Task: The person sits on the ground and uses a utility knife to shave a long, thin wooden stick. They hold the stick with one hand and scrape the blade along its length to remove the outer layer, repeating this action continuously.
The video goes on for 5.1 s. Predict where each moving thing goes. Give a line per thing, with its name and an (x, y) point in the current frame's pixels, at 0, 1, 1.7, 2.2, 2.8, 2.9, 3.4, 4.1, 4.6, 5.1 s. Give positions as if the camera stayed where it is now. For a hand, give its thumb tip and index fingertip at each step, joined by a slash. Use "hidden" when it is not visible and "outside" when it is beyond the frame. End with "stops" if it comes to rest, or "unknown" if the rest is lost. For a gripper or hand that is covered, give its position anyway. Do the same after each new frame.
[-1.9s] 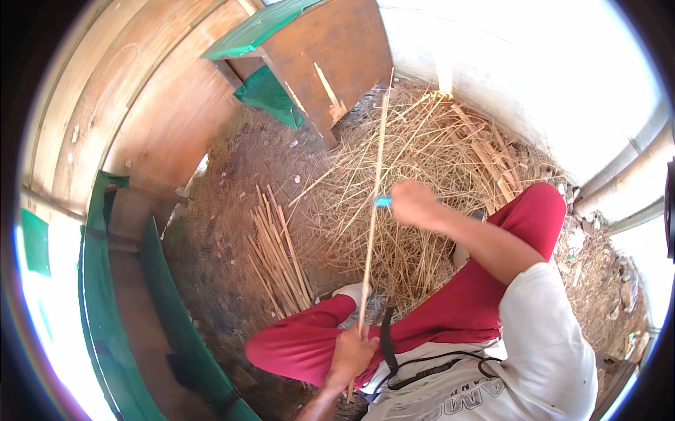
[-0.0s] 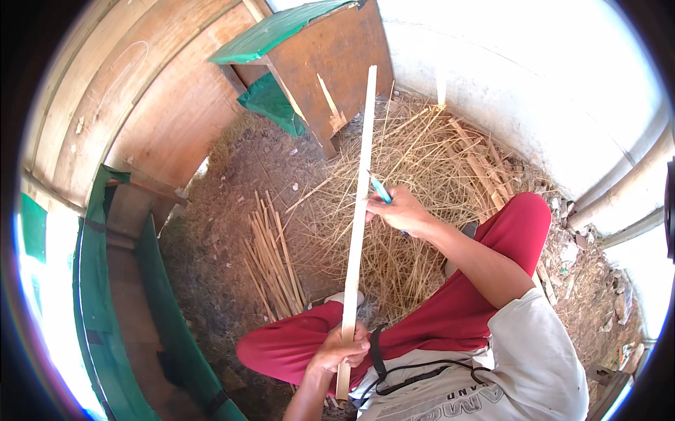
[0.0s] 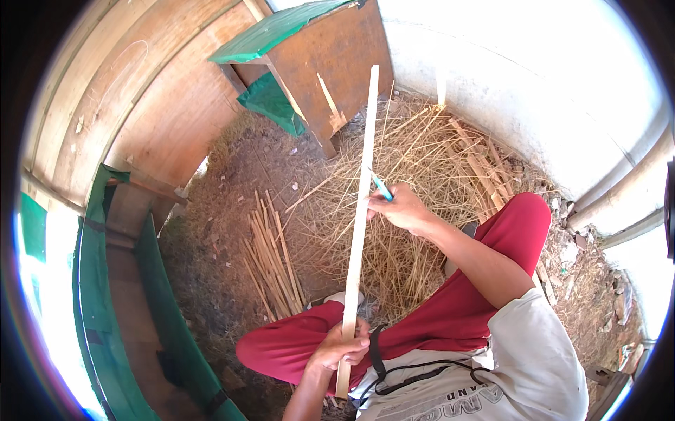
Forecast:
long thin wooden stick: (360, 226) (363, 226) (359, 231) (359, 238) (376, 272) (373, 275) (367, 281) (363, 302) (356, 311) (332, 243)
blue utility knife: (386, 194) (384, 241) (381, 240) (382, 248) (406, 195) (407, 192) (400, 209) (422, 188) (440, 181) (387, 192)
left hand: (372, 339)/(359, 334) (389, 312)/(371, 302) (376, 315)/(366, 312) (370, 324)/(363, 319) (373, 351)/(367, 345) (370, 361)/(363, 355) (360, 371)/(353, 367) (327, 408)/(321, 407) (298, 416)/(292, 416) (318, 375)/(310, 376)
right hand: (367, 201)/(368, 209) (389, 246)/(393, 244) (390, 240)/(395, 239) (388, 253)/(390, 253) (403, 201)/(408, 203) (406, 198)/(410, 199) (404, 213)/(406, 215) (421, 189)/(423, 187) (434, 183)/(437, 181) (372, 201)/(382, 212)

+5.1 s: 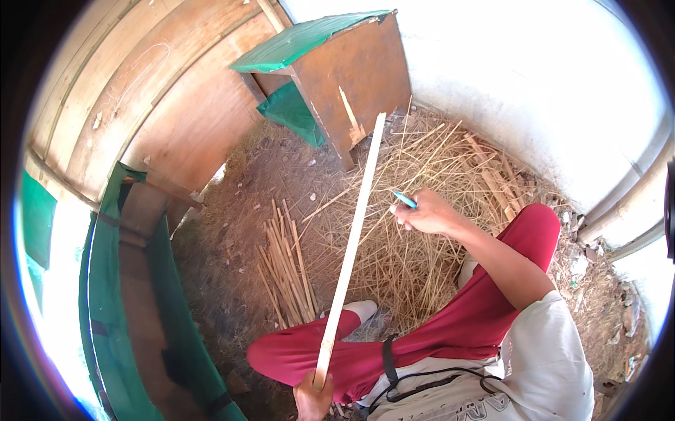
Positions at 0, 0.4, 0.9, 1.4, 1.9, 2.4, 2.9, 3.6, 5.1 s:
long thin wooden stick: (351, 250) (364, 222) (373, 212) (361, 209) (366, 211) (362, 212) (364, 213) stops
blue utility knife: (409, 202) (430, 200) (432, 208) (436, 209) (431, 212) (437, 206) (443, 200) (443, 199) (433, 208)
left hand: (329, 380)/(321, 381) (338, 345)/(326, 345) (353, 336)/(342, 336) (354, 335)/(345, 336) (359, 334)/(350, 334) (359, 333)/(352, 333) (362, 332)/(354, 332) stops
right hand: (394, 210)/(403, 222) (406, 208)/(400, 208) (409, 218)/(401, 215) (410, 218)/(407, 217) (405, 222)/(403, 217) (419, 214)/(415, 220) (426, 207)/(420, 217) (423, 208)/(419, 217) (404, 218)/(404, 213)

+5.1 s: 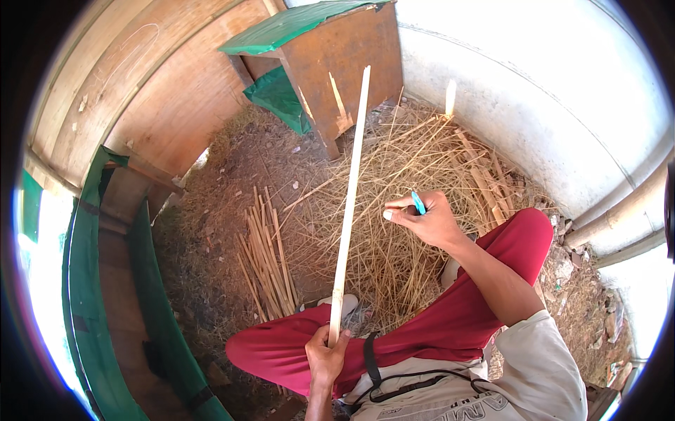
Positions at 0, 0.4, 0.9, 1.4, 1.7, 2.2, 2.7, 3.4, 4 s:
right hand: (389, 215)/(389, 209) (400, 206)/(395, 209) (410, 208)/(406, 219) (400, 204)/(395, 211) (395, 207)/(397, 211) (392, 209)/(391, 202) (408, 204)/(402, 212) (406, 202)/(396, 196) (399, 200)/(396, 198)

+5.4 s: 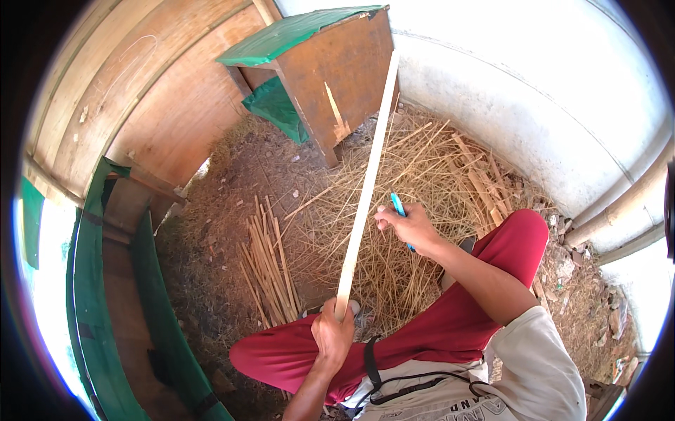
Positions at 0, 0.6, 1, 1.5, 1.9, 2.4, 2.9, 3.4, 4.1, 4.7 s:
long thin wooden stick: (366, 196) (379, 202) (377, 198) (360, 208) (364, 220) (355, 228) (356, 241) (376, 272) (306, 267) (357, 245)
blue utility knife: (401, 213) (403, 209) (400, 205) (382, 249) (388, 246) (380, 248) (381, 241) (416, 197) (405, 185) (383, 268)
left hand: (348, 306)/(340, 302) (353, 308)/(340, 313) (358, 307)/(346, 313) (351, 301)/(343, 312) (365, 302)/(352, 306) (364, 312)/(356, 311) (367, 323)/(358, 323) (356, 389)/(348, 389) (272, 392)/(267, 397) (384, 327)/(364, 329)
right hand: (381, 209)/(378, 219) (377, 215)/(378, 217) (376, 214)/(375, 215) (385, 250)/(391, 250) (392, 253)/(397, 252) (385, 249)/(388, 250) (383, 240)/(389, 240) (417, 197)/(419, 199) (405, 194)/(412, 197) (390, 273)/(393, 271)

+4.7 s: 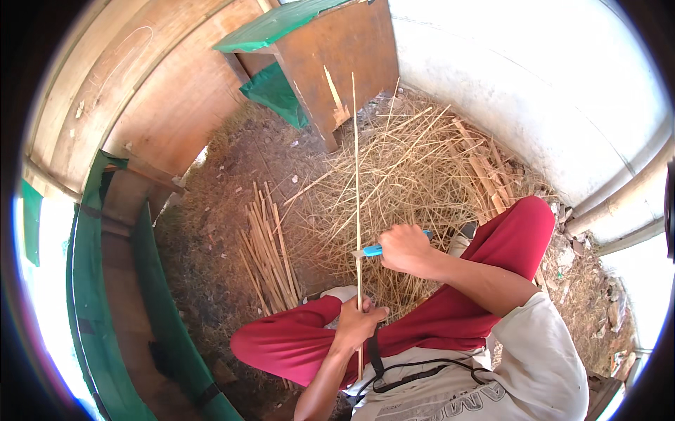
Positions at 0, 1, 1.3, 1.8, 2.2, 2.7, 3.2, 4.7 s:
long thin wooden stick: (359, 223) (369, 267) (370, 278) (364, 293) (312, 279) (346, 225) (356, 211) (295, 241)
blue utility knife: (385, 247) (401, 200) (419, 187) (427, 184) (419, 166) (377, 236) (381, 232) (403, 154)
left hand: (387, 308)/(366, 310) (371, 362)/(360, 358) (349, 394)/(339, 390) (308, 414)/(298, 413) (303, 398)/(294, 399) (357, 312)/(348, 315) (368, 293)/(359, 295) (256, 367)/(249, 365)
right hand: (393, 252)/(396, 250) (405, 196)/(410, 200) (419, 187)/(421, 189) (428, 184)/(429, 183) (421, 175)/(426, 177) (381, 239)/(386, 240) (387, 237)/(390, 238) (388, 157)/(401, 176)

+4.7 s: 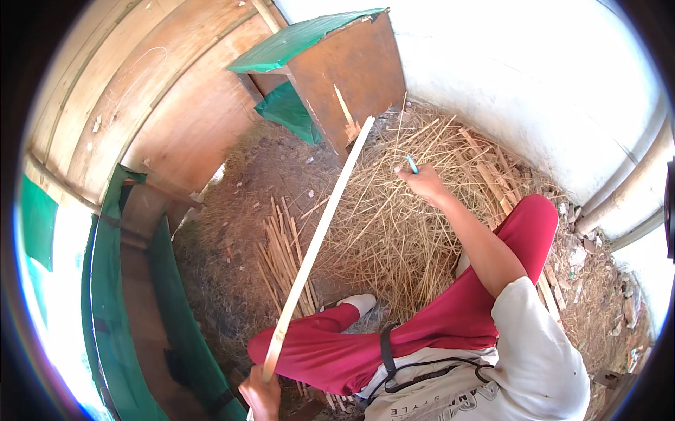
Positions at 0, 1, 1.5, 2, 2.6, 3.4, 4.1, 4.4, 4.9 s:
long thin wooden stick: (313, 250) (386, 186) (377, 198) (376, 204) (373, 245) (384, 295) (317, 261) (336, 251) (367, 223)
blue utility knife: (413, 166) (405, 174) (400, 202) (396, 223) (393, 225) (436, 200) (396, 230) (395, 198) (397, 226)
left hand: (272, 370)/(265, 368) (398, 287)/(381, 279) (399, 280)/(392, 290) (400, 292)/(383, 295) (387, 324)/(378, 321) (346, 409)/(335, 406) (330, 398)/(313, 395) (359, 344)/(342, 343) (384, 304)/(373, 309)
right hand: (399, 170)/(412, 187) (381, 185)/(386, 189) (395, 209)/(402, 211) (402, 226)/(406, 230) (395, 225)/(401, 228) (434, 198)/(436, 198) (395, 237)/(413, 235) (375, 212)/(400, 225) (393, 230)/(399, 234)

